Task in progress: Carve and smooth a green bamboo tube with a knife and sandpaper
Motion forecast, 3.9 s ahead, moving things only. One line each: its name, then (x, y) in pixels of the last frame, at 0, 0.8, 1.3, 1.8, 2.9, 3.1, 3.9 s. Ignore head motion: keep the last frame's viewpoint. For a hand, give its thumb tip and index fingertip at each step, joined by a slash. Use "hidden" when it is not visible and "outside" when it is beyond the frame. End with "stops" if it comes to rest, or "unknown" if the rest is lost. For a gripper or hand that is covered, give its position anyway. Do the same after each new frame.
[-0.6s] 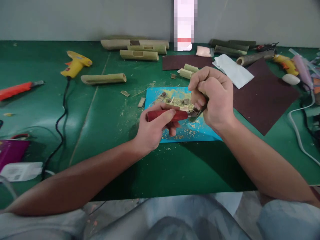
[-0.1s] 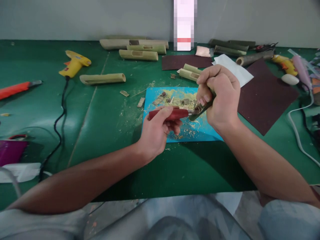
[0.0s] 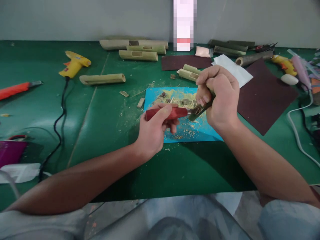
red-handled carving knife: (170, 113) (170, 115) (166, 118) (174, 126) (171, 129) (170, 130) (173, 134)
left hand: (171, 106)/(177, 108) (173, 106)/(179, 112) (174, 112)/(177, 109) (186, 127)/(190, 120) (187, 131)/(191, 124) (186, 129)/(188, 123) (183, 131)/(186, 126)
right hand: (203, 78)/(202, 86) (198, 86)/(200, 91) (201, 79)/(197, 86) (199, 73)/(191, 78) (198, 73)/(191, 79) (198, 74)/(191, 79) (196, 79)/(189, 82)

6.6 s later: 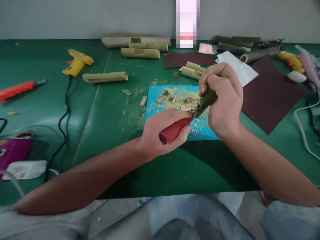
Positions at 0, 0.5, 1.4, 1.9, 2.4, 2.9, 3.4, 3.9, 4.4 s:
red-handled carving knife: (177, 128) (175, 124) (173, 120) (175, 123) (176, 127) (176, 124) (170, 105) (179, 121) (177, 120)
left hand: (189, 128)/(196, 119) (187, 124)/(194, 115) (183, 117)/(190, 111) unknown
right hand: (208, 77)/(210, 86) (208, 75)/(209, 84) (207, 75)/(207, 83) (209, 75)/(208, 83) (208, 74)/(207, 83) (207, 76)/(209, 87) (206, 78)/(210, 90) (206, 82)/(207, 90) (202, 81)/(200, 85)

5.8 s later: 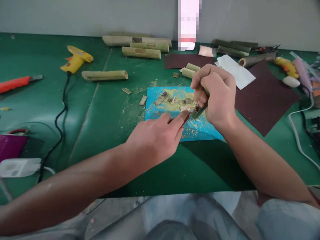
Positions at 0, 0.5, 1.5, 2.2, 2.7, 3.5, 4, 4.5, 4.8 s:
red-handled carving knife: (175, 121) (177, 116) (181, 120) (176, 109) (173, 104) (176, 116) (175, 118) (175, 119) (176, 121)
green bamboo tube with slot: (201, 108) (201, 107) (204, 103) (211, 100) (215, 103) (213, 105) (214, 106) (214, 104) (212, 106)
left hand: (180, 128)/(187, 111) (177, 121)/(183, 109) (178, 123)/(188, 109) (174, 114)/(181, 103) (177, 103)/(176, 91) (190, 127)/(199, 109) (191, 126)/(198, 111) (190, 128)/(199, 112) (192, 130)/(203, 112)
right hand: (198, 80)/(199, 90) (199, 81)/(201, 91) (203, 76)/(203, 87) (215, 76)/(214, 78) (227, 53)/(219, 70) (224, 49)/(201, 86) (212, 61)/(199, 89) (219, 54)/(202, 86) (214, 57)/(200, 89)

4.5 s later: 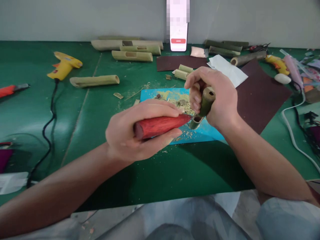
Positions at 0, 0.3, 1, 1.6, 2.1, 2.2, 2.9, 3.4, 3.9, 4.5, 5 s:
red-handled carving knife: (164, 125) (166, 126) (166, 120) (163, 127) (167, 112) (167, 110) (174, 143) (171, 141) (171, 143) (171, 139) (173, 125)
left hand: (181, 132)/(188, 116) (183, 134)/(192, 116) (181, 123)/(182, 114) (178, 134)/(178, 118) (180, 117)/(174, 110) (178, 111)/(171, 107) (184, 144)/(190, 135) (180, 140)/(188, 139) (179, 142)/(184, 138) (180, 138)/(184, 134) (179, 128)/(188, 121)
right hand: (204, 56)/(191, 89) (199, 60)/(189, 92) (195, 70)/(190, 94) (202, 59)/(190, 94) (204, 58)/(190, 95) (202, 58)/(190, 95) (197, 73)/(193, 92) (199, 79)/(194, 92) (210, 72)/(204, 84) (206, 76)/(201, 86) (208, 67)/(203, 81)

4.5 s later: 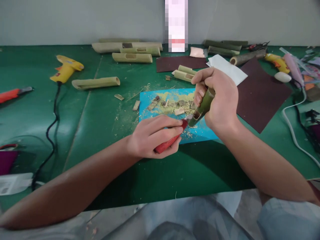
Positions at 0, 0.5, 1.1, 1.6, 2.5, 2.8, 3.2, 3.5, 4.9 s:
red-handled carving knife: (171, 139) (172, 125) (172, 120) (176, 123) (177, 120) (177, 117) (175, 122) (169, 118) (168, 115)
green bamboo tube with slot: (204, 106) (206, 106) (206, 105) (207, 105) (207, 103) (207, 104) (208, 102) (209, 104) (216, 99)
left hand: (179, 138)/(183, 133) (178, 128)/(187, 121) (176, 124)/(184, 114) (178, 125)/(188, 121) (178, 128)/(188, 124) (177, 127)/(189, 121) (179, 125)/(185, 115) (176, 119)/(178, 113) (174, 119)/(176, 109)
right hand: (204, 76)/(199, 86) (206, 68)/(202, 81) (208, 71)/(202, 82) (209, 70)/(204, 83) (213, 72)/(209, 78) (212, 67)/(209, 79) (215, 64)/(208, 79) (214, 60)/(205, 83) (230, 52)/(220, 73)

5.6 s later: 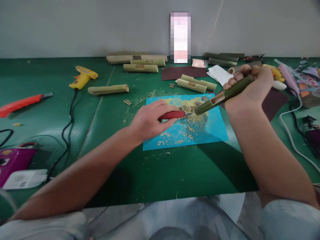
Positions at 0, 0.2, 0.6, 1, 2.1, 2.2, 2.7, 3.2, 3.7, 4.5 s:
red-handled carving knife: (173, 115) (172, 115) (163, 104) (166, 110) (175, 130) (177, 133) (174, 130) (177, 137) (180, 138) (178, 135)
green bamboo tube with slot: (225, 95) (225, 95) (215, 102) (210, 109) (212, 110) (211, 110) (208, 109) (206, 111) (205, 112) (202, 113)
left hand: (175, 118)/(179, 111) (174, 119)/(178, 111) (168, 107)/(166, 96) unknown
right hand: (253, 61)/(247, 73) (252, 64)/(249, 72) (245, 57)/(235, 73) (248, 51)/(226, 80) (244, 65)/(211, 96) (239, 67)/(207, 98) (228, 66)/(204, 97) (230, 65)/(201, 99) (225, 65)/(199, 96) (212, 67)/(196, 100)

